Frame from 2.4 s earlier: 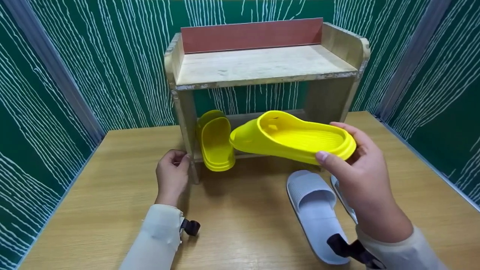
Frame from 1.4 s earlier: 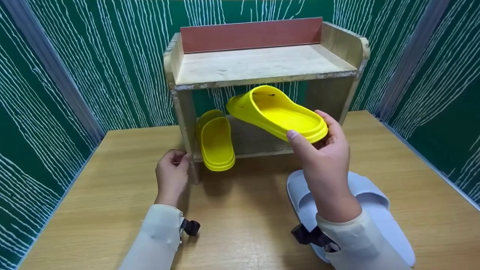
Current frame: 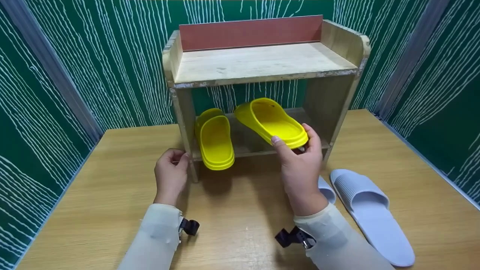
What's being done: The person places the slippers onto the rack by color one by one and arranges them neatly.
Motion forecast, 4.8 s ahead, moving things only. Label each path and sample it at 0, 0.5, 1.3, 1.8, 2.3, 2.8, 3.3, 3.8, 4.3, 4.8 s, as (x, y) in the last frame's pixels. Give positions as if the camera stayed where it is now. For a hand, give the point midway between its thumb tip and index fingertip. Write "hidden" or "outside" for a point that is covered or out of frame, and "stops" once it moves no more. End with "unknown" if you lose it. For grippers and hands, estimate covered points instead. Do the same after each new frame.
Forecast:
yellow clog slipper: (271, 124) (267, 131) (256, 134) (252, 135) stops
right hand: (298, 130) (292, 136) (278, 145) (271, 149) (270, 151) (268, 154) (269, 153) (280, 144) (290, 133) (297, 136)

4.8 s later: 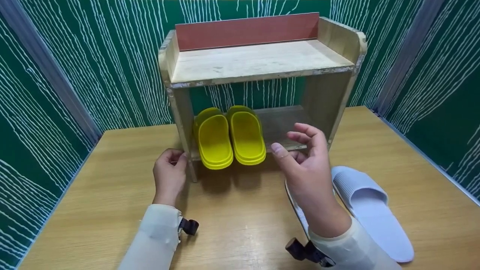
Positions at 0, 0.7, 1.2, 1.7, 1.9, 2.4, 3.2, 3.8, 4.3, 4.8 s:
white slide slipper: (300, 212) (300, 212) (300, 212) (300, 212) (300, 212) (300, 212) (312, 212) (314, 209) (318, 200) (320, 194)
right hand: (295, 134) (305, 160) (319, 182) (327, 202) (329, 211) (337, 233) (338, 249) (343, 239) (349, 217) (350, 202)

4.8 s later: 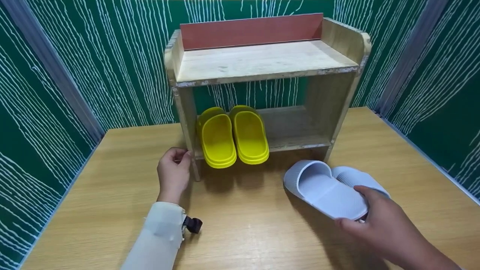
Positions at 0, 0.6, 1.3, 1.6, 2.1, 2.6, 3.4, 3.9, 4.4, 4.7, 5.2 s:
white slide slipper: (326, 191) (330, 187) (340, 177) (348, 168) (346, 158) (341, 146) (302, 110) (274, 89) (250, 70) (244, 66) (233, 61)
right hand: (353, 201) (357, 194) (372, 181) (385, 174) (390, 170) (394, 160) (353, 126) (318, 102) (286, 81) (277, 75) (261, 69)

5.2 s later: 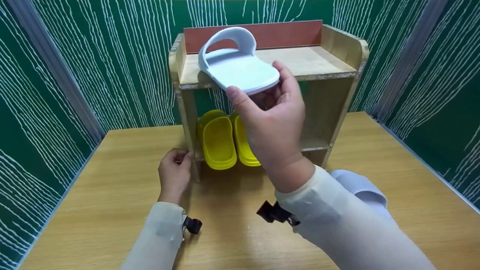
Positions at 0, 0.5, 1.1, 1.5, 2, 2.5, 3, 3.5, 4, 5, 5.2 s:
white slide slipper: (237, 65) (227, 67) (217, 70) (214, 72) (208, 72) stops
right hand: (264, 73) (249, 73) (234, 78) (229, 82) (224, 85) (221, 83) (222, 82) (228, 89) (248, 100) (336, 127) (356, 136)

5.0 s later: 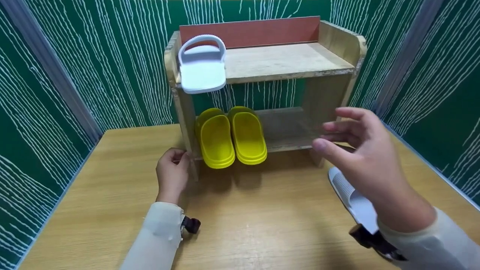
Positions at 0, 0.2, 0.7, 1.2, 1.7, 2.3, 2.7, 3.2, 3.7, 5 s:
white slide slipper: (362, 211) (362, 211) (362, 211) (362, 211) (362, 211) (362, 211) (362, 211) (372, 213) (371, 213) (384, 190)
right hand: (334, 124) (354, 133) (387, 157) (401, 183) (398, 204) (394, 226) (396, 234) (397, 248) (398, 248) (418, 205)

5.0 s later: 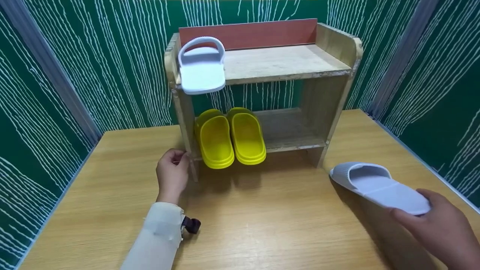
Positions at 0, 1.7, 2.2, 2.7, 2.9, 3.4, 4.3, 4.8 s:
white slide slipper: (379, 188) hidden hidden (397, 125) (377, 118) (345, 101) (293, 70) (282, 59)

